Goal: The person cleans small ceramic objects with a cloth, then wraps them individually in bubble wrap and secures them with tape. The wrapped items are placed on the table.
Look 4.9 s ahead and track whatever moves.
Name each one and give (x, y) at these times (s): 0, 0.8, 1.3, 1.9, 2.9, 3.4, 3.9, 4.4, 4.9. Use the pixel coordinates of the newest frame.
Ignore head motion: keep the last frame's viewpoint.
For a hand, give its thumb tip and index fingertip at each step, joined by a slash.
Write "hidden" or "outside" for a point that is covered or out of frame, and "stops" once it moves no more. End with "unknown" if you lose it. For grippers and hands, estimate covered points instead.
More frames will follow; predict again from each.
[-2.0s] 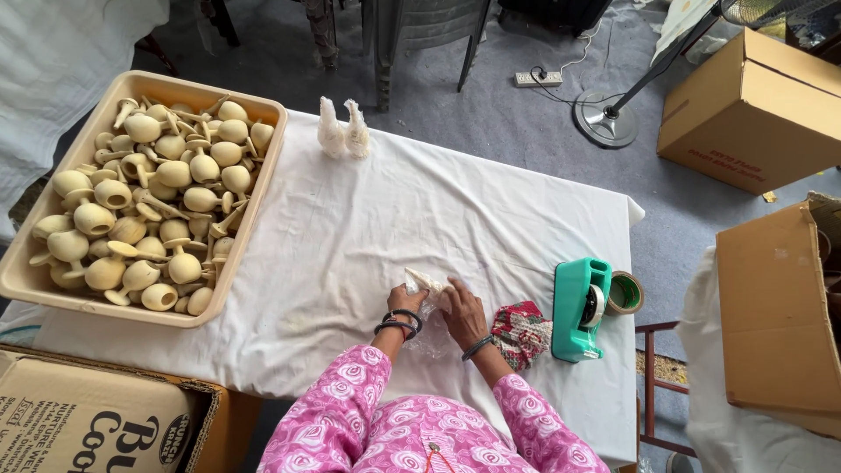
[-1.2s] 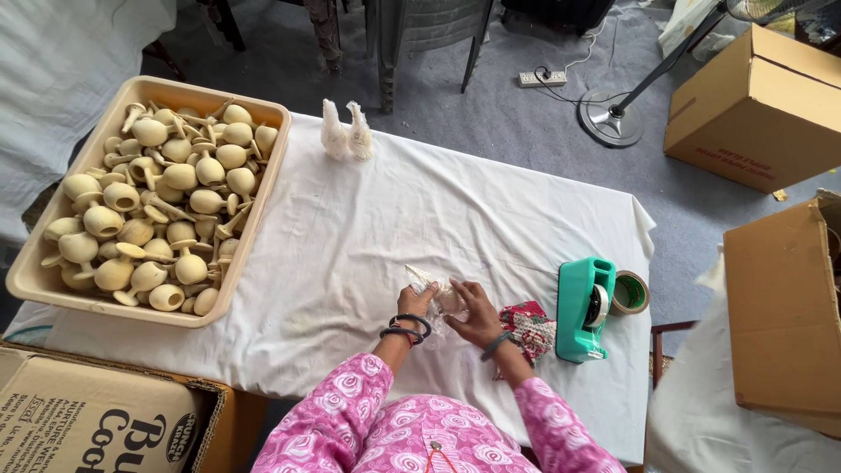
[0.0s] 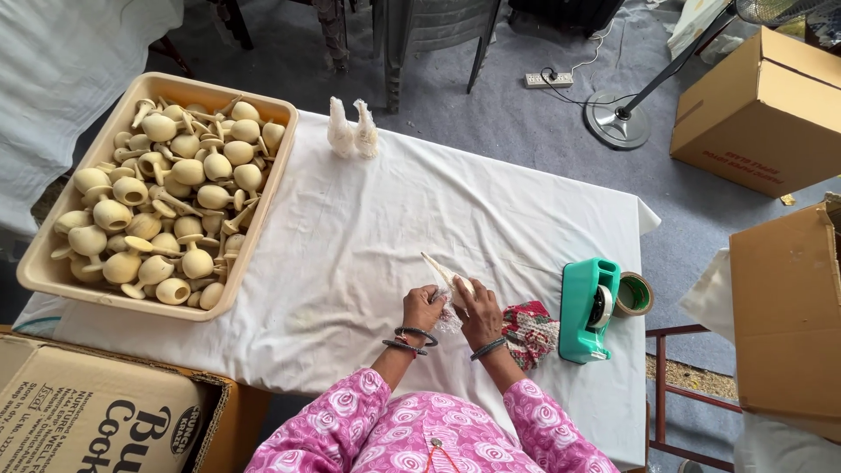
slender cream ceramic figurine: (449, 276) (458, 265) (458, 263) (447, 268) (456, 267) (449, 268) (420, 272) (417, 267) (429, 275)
clear bubble wrap sheet: (447, 309) (468, 274) (460, 274) (415, 268) (435, 263) (449, 272) (424, 277) (423, 267) (434, 278)
left hand: (445, 295)/(444, 301) (411, 269)/(420, 261) (453, 309)/(442, 283) (433, 295)/(429, 300) (454, 322)/(454, 293) (420, 285)/(425, 272) (435, 293)/(419, 279) (437, 291)/(410, 279) (431, 302)/(434, 286)
right hand: (455, 305)/(457, 275) (465, 287)/(463, 269) (462, 283)/(458, 278) (441, 291)/(453, 269) (452, 294)/(456, 271) (459, 287)/(444, 279) (441, 306)/(458, 270) (437, 278)/(452, 260) (461, 282)/(456, 279)

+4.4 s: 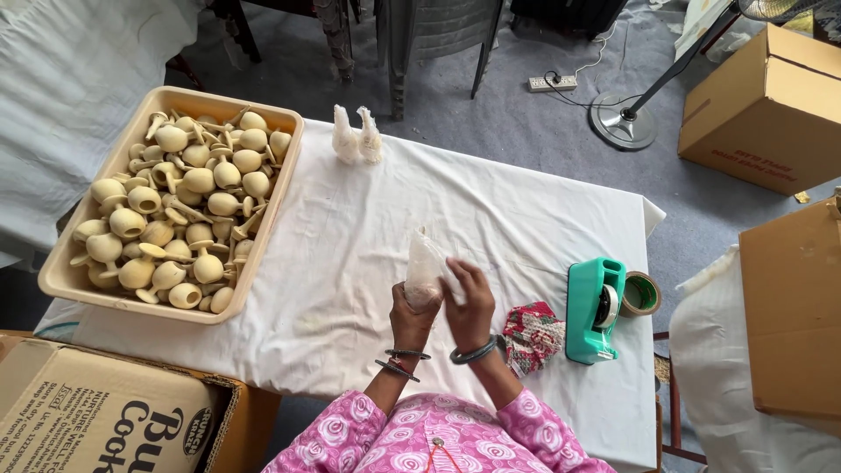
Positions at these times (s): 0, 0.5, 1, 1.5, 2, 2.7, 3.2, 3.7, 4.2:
slender cream ceramic figurine: (422, 271) (433, 279) (439, 282) (442, 289) (456, 297) (455, 283) (451, 280) (467, 306) (472, 283)
clear bubble wrap sheet: (427, 271) (438, 281) (440, 287) (440, 296) (455, 306) (454, 291) (449, 288) (464, 314) (469, 288)
left hand: (442, 294)/(415, 283) (435, 305)/(439, 289) (424, 299)/(437, 298) (419, 305)/(445, 309) (428, 304)/(473, 317) (460, 326)/(462, 304) (461, 324)/(458, 302) (450, 326)/(479, 341) (458, 301)/(473, 296)
right hand: (440, 282)/(456, 263) (465, 284)/(461, 282) (462, 291)/(454, 292) (459, 296)/(454, 307) (474, 297)/(465, 306) (471, 298)/(468, 304) (473, 299)/(478, 309) (482, 311)/(449, 295) (474, 287)/(456, 280)

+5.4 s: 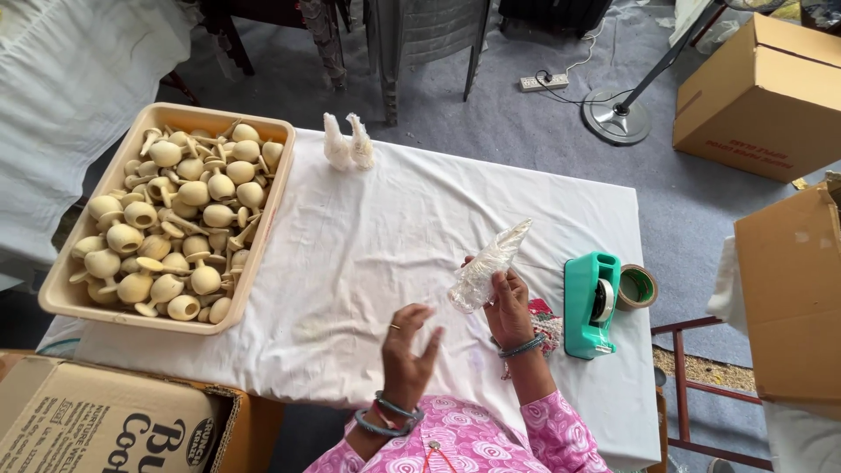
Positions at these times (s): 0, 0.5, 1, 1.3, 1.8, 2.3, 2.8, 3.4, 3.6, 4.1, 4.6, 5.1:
slender cream ceramic figurine: (489, 265) (476, 278) (454, 288) (448, 279) (450, 287) (440, 283) (446, 289) (452, 291) (451, 290) (459, 296) (459, 305) (466, 305)
clear bubble wrap sheet: (485, 269) (473, 285) (452, 295) (447, 285) (447, 294) (439, 288) (443, 297) (449, 297) (450, 295) (456, 300) (456, 310) (463, 311)
left hand: (439, 326)/(430, 309) (435, 309)/(440, 306) (455, 312)/(444, 269) (466, 310)/(452, 287) (462, 312)/(436, 287) (457, 310)/(437, 287) (458, 324)/(452, 303) (461, 328)/(454, 307) (461, 328)/(449, 309) (457, 318)/(435, 297) (465, 339)/(449, 304) (468, 344)/(466, 331)
right hand: (499, 272)/(480, 258) (484, 295)/(463, 276) (456, 316)/(449, 285) (470, 305)/(478, 269) (453, 278)/(462, 290) (470, 289)/(469, 279) (454, 289)/(452, 276) (457, 284)/(447, 281) (468, 288)/(466, 264) (455, 302)/(445, 286) (454, 288)/(452, 281) (467, 280)/(461, 278)

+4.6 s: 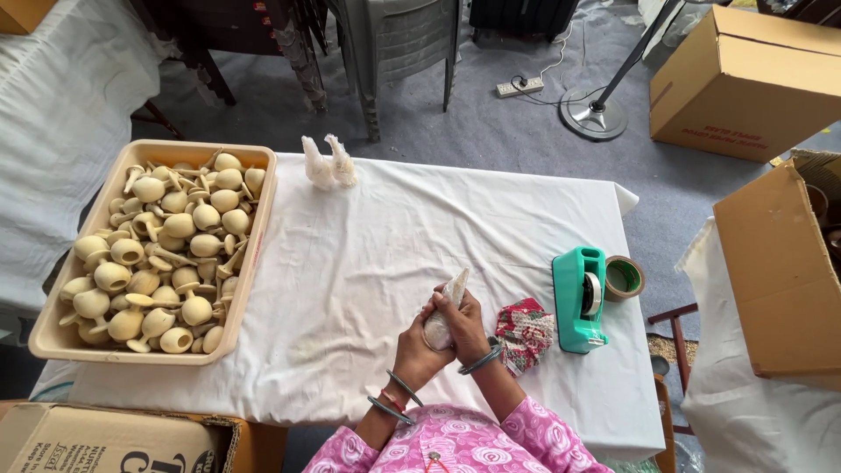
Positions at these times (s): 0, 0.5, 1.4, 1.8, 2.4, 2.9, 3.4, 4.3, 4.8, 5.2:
slender cream ceramic figurine: (445, 311) (453, 310) (455, 313) (453, 317) (444, 320) (446, 319) (457, 318) stops
clear bubble wrap sheet: (443, 317) (450, 317) (454, 316) (452, 321) (443, 324) (444, 324) (455, 322) (459, 326) stops
strip of clear tape: hidden hidden hidden (586, 329) (599, 331) (595, 351) (534, 355) (459, 340) (485, 331) hidden
left hand: (455, 344)/(436, 311) (458, 349)/(456, 336) (464, 347)/(458, 336) (462, 350)/(457, 339) (453, 355)/(447, 344) (454, 355)/(449, 341) (463, 354)/(451, 337) (463, 360)/(462, 345) (456, 354)/(460, 347) (440, 330)/(468, 331)
right hand: (438, 294)/(437, 288) (451, 285)/(445, 284) (598, 328)/(598, 329) (590, 325)/(588, 331) (603, 346)/(602, 350) (594, 355)/(594, 357) (541, 364)/(537, 365) (462, 341)/(472, 343) (500, 333)/(500, 337) (467, 330)/(460, 313)

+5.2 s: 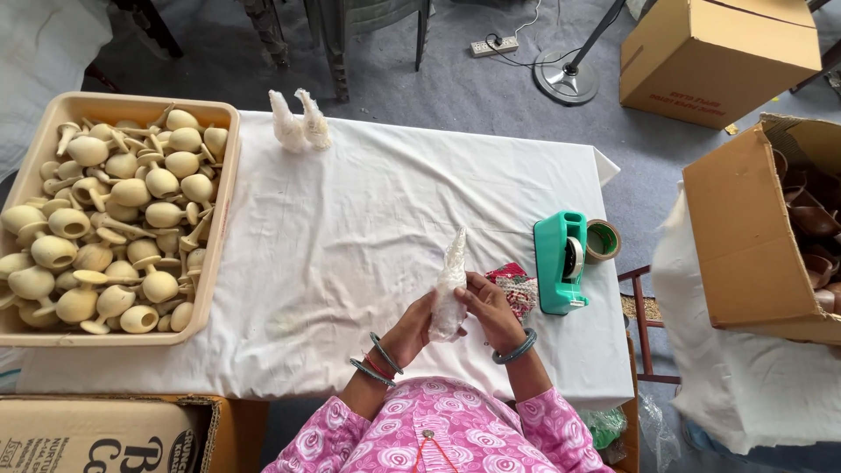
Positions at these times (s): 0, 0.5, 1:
left hand: (434, 292)/(460, 294) (440, 294)/(447, 294) (449, 302)/(436, 286)
right hand: (459, 292)/(451, 276) (470, 295)/(464, 277) (448, 329)/(459, 298)

